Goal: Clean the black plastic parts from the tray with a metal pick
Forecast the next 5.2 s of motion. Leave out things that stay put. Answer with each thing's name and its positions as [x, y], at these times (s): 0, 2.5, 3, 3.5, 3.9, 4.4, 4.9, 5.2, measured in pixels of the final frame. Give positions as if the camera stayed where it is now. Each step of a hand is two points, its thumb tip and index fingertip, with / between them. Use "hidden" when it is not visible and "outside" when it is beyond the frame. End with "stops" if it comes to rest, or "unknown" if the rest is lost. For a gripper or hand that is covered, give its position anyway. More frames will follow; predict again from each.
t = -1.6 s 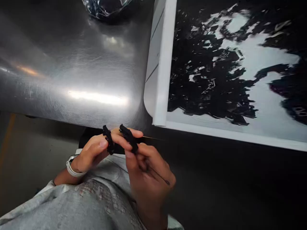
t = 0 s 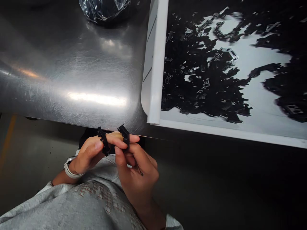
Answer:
thin metal pick: [138, 168] hidden hidden hidden [281, 195] hidden [177, 188] [168, 192]
pair of black plastic parts: hidden hidden hidden [179, 74] [185, 96] [159, 143] [128, 135] [125, 138]

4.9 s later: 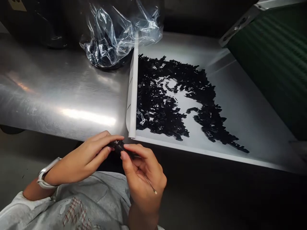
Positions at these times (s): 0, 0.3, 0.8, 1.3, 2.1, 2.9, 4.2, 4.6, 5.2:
thin metal pick: [148, 181] [143, 184] [148, 194] [152, 182] [144, 155] hidden hidden [144, 183] [146, 181]
pair of black plastic parts: [118, 147] [116, 149] [118, 153] [118, 153] [111, 151] [111, 160] [111, 162] stops
left hand: [112, 148]/[126, 139] [111, 148]/[119, 144] [115, 162]/[113, 159] [117, 170]/[117, 172] [103, 146]/[102, 160] [105, 157]/[106, 176] [105, 162]/[109, 183] [107, 163]/[110, 182] [108, 163]/[114, 181]
right hand: [123, 152]/[122, 147] [118, 155]/[120, 149] [113, 163]/[123, 151] [117, 157]/[124, 148] [130, 153]/[123, 139] unknown

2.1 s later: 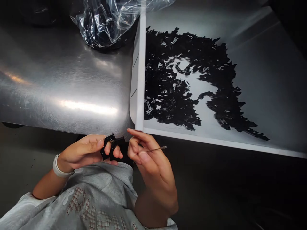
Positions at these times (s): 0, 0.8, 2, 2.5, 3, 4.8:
thin metal pick: [153, 150] hidden hidden [155, 183] [157, 181] [160, 178]
pair of black plastic parts: [114, 146] [114, 156] [115, 158] [116, 157] [117, 157] [120, 159]
left hand: [105, 141]/[104, 156] [107, 154]/[110, 173] [108, 160]/[113, 179] [110, 161]/[115, 179] [112, 161]/[119, 178] [116, 162]/[119, 181]

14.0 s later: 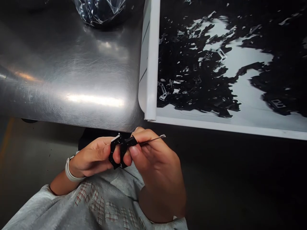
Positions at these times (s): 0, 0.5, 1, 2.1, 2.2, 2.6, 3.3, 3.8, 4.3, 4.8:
thin metal pick: [151, 140] [146, 140] [146, 139] [152, 138] [153, 137] [152, 139] [149, 140] [153, 139] [151, 135] [158, 135]
pair of black plastic parts: [121, 148] [123, 153] [125, 151] [126, 148] [126, 148] [126, 149] [126, 148] [129, 149] [129, 149] [125, 147]
left hand: [111, 144]/[110, 164] [117, 151]/[114, 169] [119, 151]/[117, 168] [121, 146]/[135, 164] [119, 141]/[136, 164] [120, 141]/[128, 169] [126, 146]/[126, 168] [126, 146]/[129, 169] [124, 139]/[122, 165] [121, 138]/[118, 160]
right hand: [127, 141]/[129, 151] [121, 144]/[126, 153] [122, 146]/[126, 151] [127, 140]/[131, 149] [128, 139]/[132, 148] [127, 140]/[134, 150] [124, 142]/[132, 152] [128, 142]/[136, 152] [133, 136]/[135, 145] [130, 136]/[135, 139]

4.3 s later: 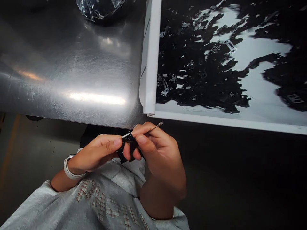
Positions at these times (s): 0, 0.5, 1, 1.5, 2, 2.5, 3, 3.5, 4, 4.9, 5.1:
thin metal pick: [151, 130] [158, 131] [156, 135] [157, 134] [155, 137] [151, 133] [153, 135] [153, 139] stops
pair of black plastic parts: [128, 144] [124, 143] [126, 146] [130, 150] [132, 139] [128, 133] [121, 129] [119, 135] [118, 136] [115, 138] [115, 139]
left hand: [123, 135]/[121, 160] [119, 133]/[117, 156] [118, 140]/[119, 163] [125, 147]/[124, 171] [126, 147]/[127, 142] [119, 140]/[122, 133] [114, 135]/[122, 133] [112, 142]/[121, 142] [114, 145]/[119, 144] [107, 145]/[116, 146] [104, 145]/[114, 146]
right hand: [132, 131]/[134, 141] [129, 131]/[134, 135] [128, 147]/[133, 135] [125, 161]/[137, 145] [133, 140]/[132, 131] [129, 126]/[130, 124] [129, 124]/[130, 125] [130, 125]/[128, 132] [130, 123]/[129, 132] [131, 124]/[125, 132] [130, 126]/[125, 133]

